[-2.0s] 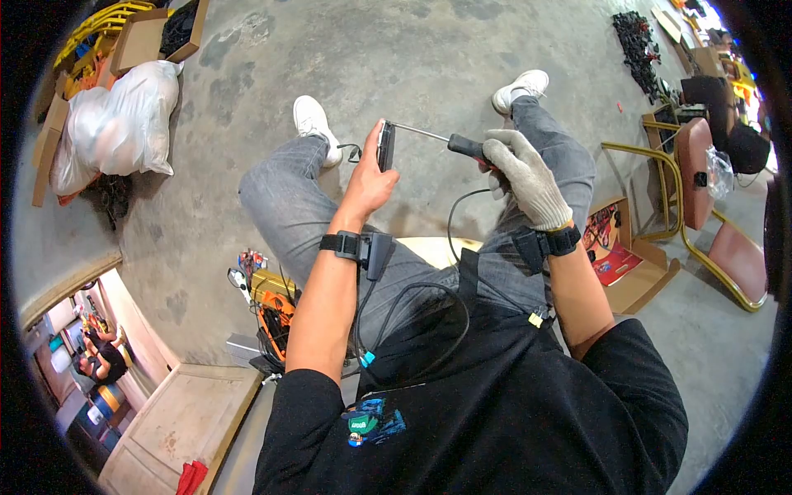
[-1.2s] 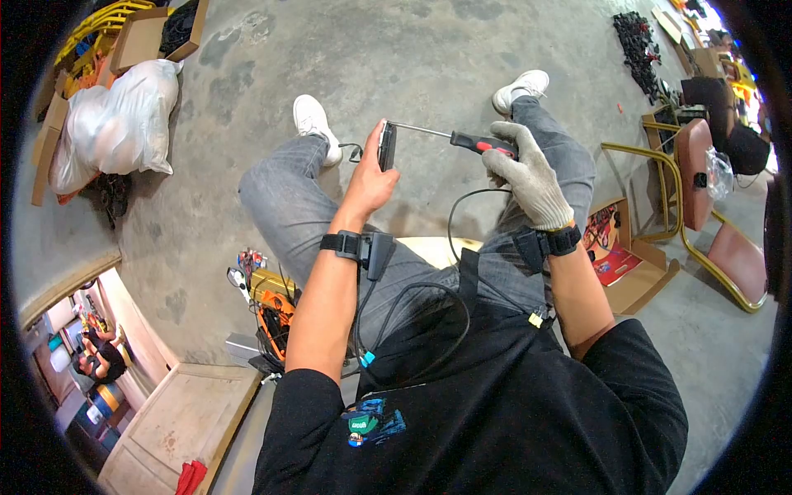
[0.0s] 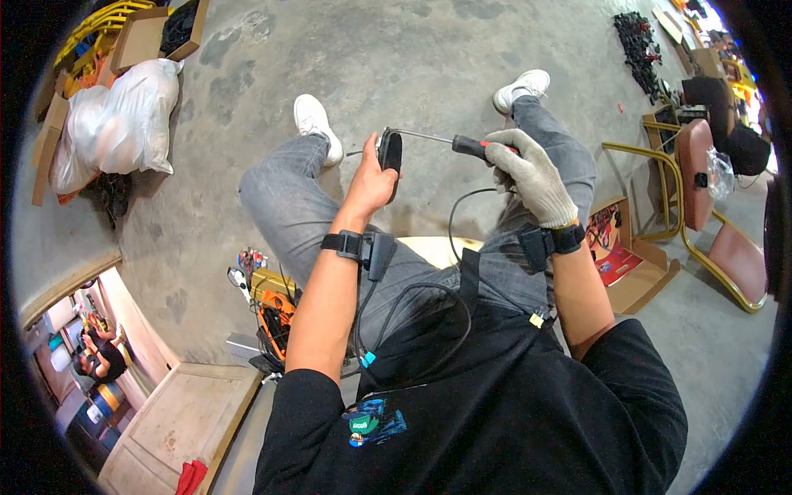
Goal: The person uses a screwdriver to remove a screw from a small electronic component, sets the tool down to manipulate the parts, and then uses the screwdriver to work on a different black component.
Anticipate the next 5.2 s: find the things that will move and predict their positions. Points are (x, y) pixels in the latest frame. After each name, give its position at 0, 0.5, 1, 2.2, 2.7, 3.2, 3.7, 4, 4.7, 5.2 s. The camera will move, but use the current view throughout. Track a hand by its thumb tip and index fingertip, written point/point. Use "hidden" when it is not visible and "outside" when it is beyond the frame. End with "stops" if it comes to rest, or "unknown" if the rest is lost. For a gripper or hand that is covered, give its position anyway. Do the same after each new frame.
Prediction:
screwdriver with black and red handle: (458, 144) (446, 122) (400, 137) (375, 135) (410, 100) (486, 133) (482, 162) stops
black oval electronic display unit: (390, 158) (419, 198) (404, 186) (394, 164) stops
left hand: (386, 174)/(372, 133) (420, 203)/(428, 176) (404, 194)/(408, 168) (393, 179)/(381, 155) (388, 168)/(398, 144) (405, 161)/(410, 148) (407, 160)/(408, 142) (406, 160)/(409, 150) (406, 159)/(408, 155) (407, 162)/(409, 157)
right hand: (494, 149)/(489, 147) (475, 125)/(472, 125) (412, 135)/(418, 136) (383, 136)/(392, 136) (427, 97)/(429, 96) (523, 148)/(516, 137) (521, 169)/(511, 164) (517, 170)/(509, 166) (518, 171)/(509, 167) (514, 177)/(511, 165)

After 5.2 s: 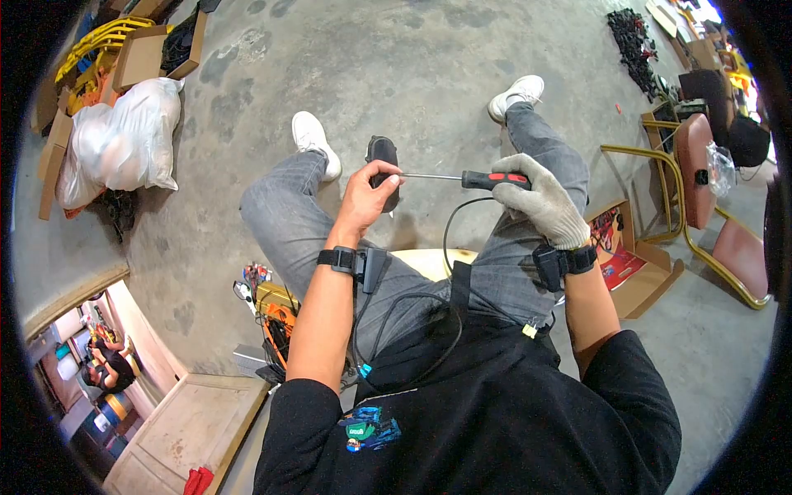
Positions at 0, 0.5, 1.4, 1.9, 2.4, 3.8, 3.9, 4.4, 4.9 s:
screwdriver with black and red handle: (467, 179) (471, 172) (481, 164) (480, 164) (478, 167) (478, 172) (477, 171) stops
black oval electronic display unit: (384, 174) (389, 175) (395, 172) (402, 174) stops
left hand: (397, 178)/(400, 173) (396, 179)/(393, 149) (370, 163)/(399, 145) (382, 168)/(398, 146) (387, 171)/(401, 154) (394, 174)/(401, 161) stops
right hand: (500, 189)/(498, 177) (505, 184)/(501, 168) (522, 176)/(515, 160) (521, 178)/(514, 161) (519, 181)/(514, 164) (516, 183)/(519, 158) (517, 183)/(522, 155) (518, 181)/(519, 158) (516, 178)/(520, 151)

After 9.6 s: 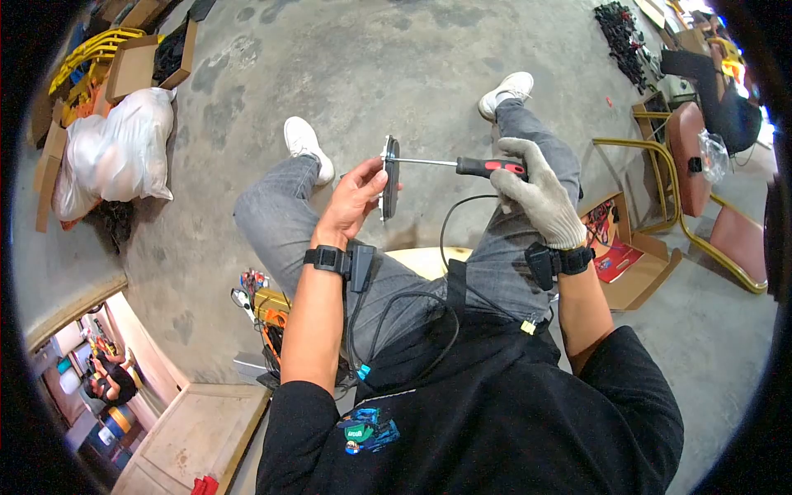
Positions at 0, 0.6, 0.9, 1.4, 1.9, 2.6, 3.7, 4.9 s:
screwdriver with black and red handle: (460, 165) (461, 168) (467, 167) (492, 159) (463, 168) (466, 178) (459, 45) (447, 54)
black oval electronic display unit: (390, 177) (390, 180) (387, 178) (383, 160) (375, 169) (378, 166) (387, 62) (404, 67)
left hand: (384, 172)/(389, 162) (385, 174)/(390, 163) (383, 172)/(388, 160) (369, 144)/(392, 141) (358, 143)/(381, 144) (358, 141)/(384, 139) (373, 43)/(395, 55) (388, 51)/(410, 61)
right hand: (499, 172)/(502, 151) (500, 174)/(501, 156) (505, 177)/(502, 167) (525, 175)/(518, 161) (496, 183)/(492, 170) (497, 190)/(494, 172) (479, 47)/(479, 46) (459, 62)/(458, 53)

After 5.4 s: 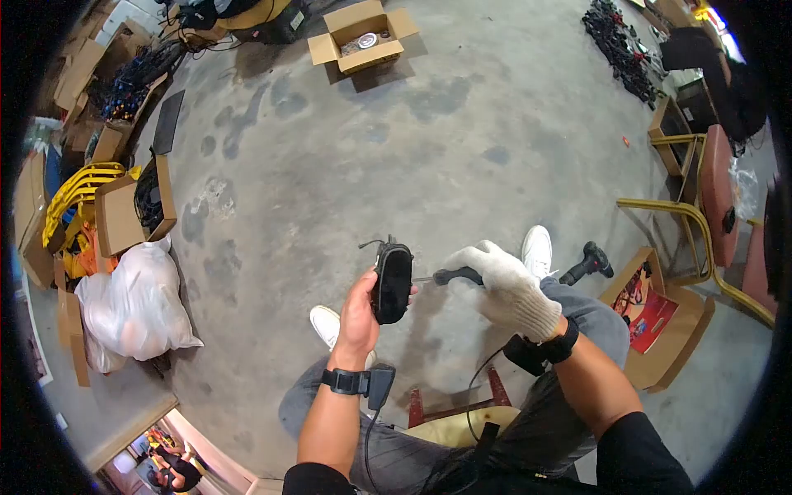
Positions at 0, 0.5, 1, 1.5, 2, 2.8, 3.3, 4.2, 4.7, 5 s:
screwdriver with black and red handle: (438, 277) (443, 276) (443, 275) (494, 253) (482, 267) (536, 339) (532, 337) (501, 348) (506, 409) (505, 407)
black oval electronic display unit: (392, 282) (394, 285) (388, 283) (352, 274) (343, 269) (355, 290) (364, 295) (372, 358) (413, 402) (422, 401)
left hand: (370, 271)/(396, 259) (373, 271)/(396, 262) (368, 270)/(391, 261) (326, 265)/(356, 251) (319, 263)/(347, 247) (349, 283)/(358, 261) (362, 290)/(368, 265) (370, 369)/(350, 326) (409, 400)/(424, 393) (420, 399)/(432, 391)
right hand: (457, 285)/(453, 269) (458, 284)/(457, 268) (457, 285)/(454, 269) (515, 246)/(516, 234) (508, 252)/(512, 236) (536, 353)/(539, 348) (531, 355)/(534, 348) (531, 351)/(528, 332) (543, 417)/(537, 398) (540, 417)/(536, 395)

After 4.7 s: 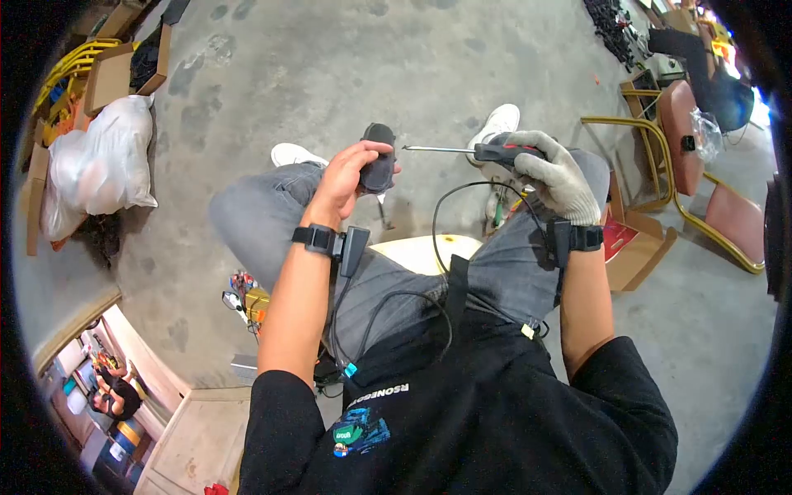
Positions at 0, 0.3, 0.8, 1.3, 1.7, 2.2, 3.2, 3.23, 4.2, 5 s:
screwdriver with black and red handle: (479, 152) (477, 155) (470, 159) (467, 160) (467, 159) (466, 160) (465, 162) (465, 162) (492, 127) (487, 134)
black oval electronic display unit: (377, 158) (386, 161) (382, 158) (382, 158) (380, 159) (381, 160) (383, 161) (383, 161) (367, 143) (373, 140)
left hand: (374, 152)/(390, 150) (386, 154)/(398, 153) (392, 159)/(395, 153) (391, 159)/(391, 156) (391, 161)/(390, 160) (392, 162)/(392, 161) (393, 165)/(392, 165) (394, 165)/(392, 165) (363, 136)/(379, 127) (352, 130)/(379, 118)
right hand: (520, 160)/(511, 144) (517, 166)/(508, 149) (509, 168)/(500, 153) (507, 169)/(497, 154) (507, 167)/(497, 152) (505, 166)/(495, 153) (502, 163)/(493, 155) (501, 165)/(493, 156) (528, 141)/(522, 129) (523, 146)/(515, 132)

